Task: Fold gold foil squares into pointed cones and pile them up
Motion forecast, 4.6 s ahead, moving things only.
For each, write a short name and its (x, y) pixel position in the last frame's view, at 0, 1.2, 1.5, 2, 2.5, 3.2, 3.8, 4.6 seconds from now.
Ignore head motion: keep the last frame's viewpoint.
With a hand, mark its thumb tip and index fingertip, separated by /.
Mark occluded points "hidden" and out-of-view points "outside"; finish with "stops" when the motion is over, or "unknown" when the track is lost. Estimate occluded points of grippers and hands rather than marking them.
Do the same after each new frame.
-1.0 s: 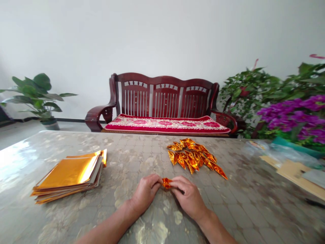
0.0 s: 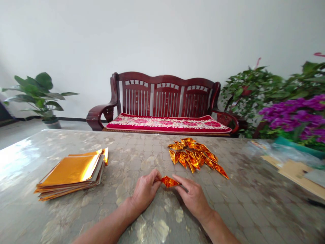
folded gold foil cone: (169, 182) (166, 180) (167, 179) (200, 162) (216, 161) (212, 162) (207, 162) (206, 162)
left hand: (157, 182)/(160, 182) (158, 181)/(163, 172) (158, 181)/(163, 169) (156, 179)/(161, 167) (157, 179)/(162, 171) (159, 180)/(163, 177) (159, 181)/(164, 181) (160, 181)/(164, 183)
right hand: (178, 185)/(171, 176) (178, 181)/(173, 180) (181, 180)/(176, 182) (208, 168)/(205, 168) (228, 166)/(226, 166) (222, 168)/(219, 169) (216, 169)/(214, 171) (213, 170)/(210, 171)

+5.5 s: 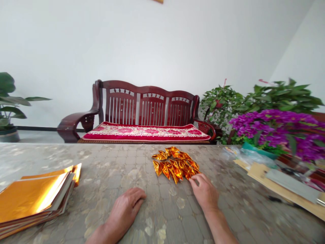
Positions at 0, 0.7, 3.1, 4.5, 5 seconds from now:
gold foil sheet with pale backing: hidden hidden (49, 193) (133, 206) (140, 202)
left hand: (141, 199)/(146, 201) (142, 199)/(146, 202) (51, 200)/(48, 199) (127, 214)/(130, 220) (132, 224)/(137, 217)
right hand: (192, 177)/(192, 180) (193, 180)/(193, 180) (166, 194)/(164, 198) (165, 210)/(156, 189) (154, 231)/(147, 205)

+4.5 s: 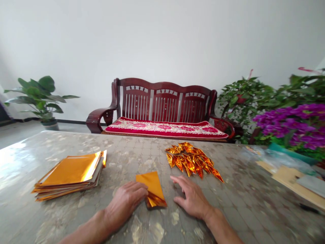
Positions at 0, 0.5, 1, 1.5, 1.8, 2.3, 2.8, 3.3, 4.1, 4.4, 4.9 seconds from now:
gold foil sheet with pale backing: (151, 188) (156, 187) (156, 187) (155, 197) (155, 198) (154, 188) (157, 169) (165, 177) (161, 183) (160, 183) (158, 181)
left hand: (146, 194)/(148, 199) (150, 203)/(154, 198) (149, 197)/(151, 199) (140, 184)/(145, 179) (141, 182)/(144, 174) (145, 173)/(143, 175) (145, 170)/(143, 172) (152, 176)/(149, 172) (153, 192)/(156, 194) (156, 199)/(156, 200) (152, 189)/(151, 195)
right hand: (179, 198)/(170, 178) (169, 213)/(162, 190) (167, 202)/(163, 195) (166, 204)/(163, 200) (166, 204)/(163, 201) (164, 210)/(162, 191) (173, 185)/(178, 166) (179, 180)/(177, 183) (171, 190)/(169, 194) (166, 195)/(166, 198) (170, 190)/(169, 195)

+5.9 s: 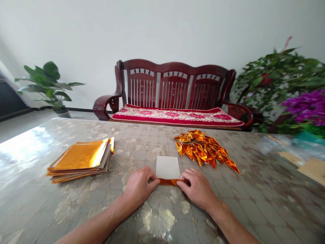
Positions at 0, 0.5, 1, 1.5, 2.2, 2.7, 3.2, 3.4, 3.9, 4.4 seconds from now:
left hand: (156, 179)/(155, 185) (157, 180)/(154, 184) (158, 179)/(154, 184) (159, 179)/(154, 184) (158, 180)/(155, 183) (164, 186)/(168, 184) (164, 195)/(167, 192) (161, 195)/(163, 194) (153, 189)/(156, 189) (154, 177)/(153, 176)
right hand: (179, 180)/(183, 186) (178, 178)/(183, 186) (180, 179)/(184, 186) (180, 179)/(184, 186) (180, 181)/(184, 185) (180, 182)/(183, 179) (175, 188)/(171, 188) (177, 187)/(173, 190) (187, 184)/(183, 193) (184, 184)/(177, 188)

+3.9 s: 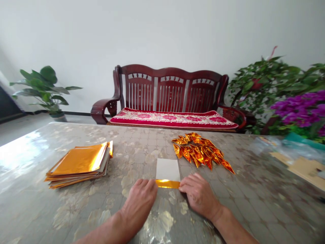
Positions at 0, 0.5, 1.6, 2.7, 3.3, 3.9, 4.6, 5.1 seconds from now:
left hand: (152, 191)/(155, 191) (153, 179)/(151, 178) (164, 184)/(171, 177) (162, 179)/(160, 182) (157, 175)/(155, 182) (159, 177)/(153, 183) stops
right hand: (184, 185)/(181, 194) (182, 185)/(175, 189) (172, 189)/(170, 177) (175, 179)/(176, 182) (175, 178)/(178, 183) (178, 177)/(181, 183) stops

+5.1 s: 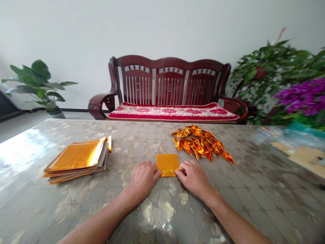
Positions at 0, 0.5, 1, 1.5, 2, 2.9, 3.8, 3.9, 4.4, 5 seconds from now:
left hand: (159, 170)/(155, 175) (159, 171)/(155, 175) (159, 171)/(155, 175) (162, 173)/(164, 167) (164, 186)/(166, 183) (162, 187)/(165, 181) (156, 177)/(160, 179) (155, 178)/(160, 180) (155, 183)/(162, 184) (158, 185)/(160, 187)
right hand: (178, 169)/(182, 175) (179, 169)/(182, 175) (178, 170)/(183, 175) (178, 170)/(181, 171) (173, 179)/(170, 177) (180, 174)/(171, 171) (178, 170)/(181, 172) (179, 169)/(181, 169) (179, 169)/(181, 170) (178, 169)/(178, 165)

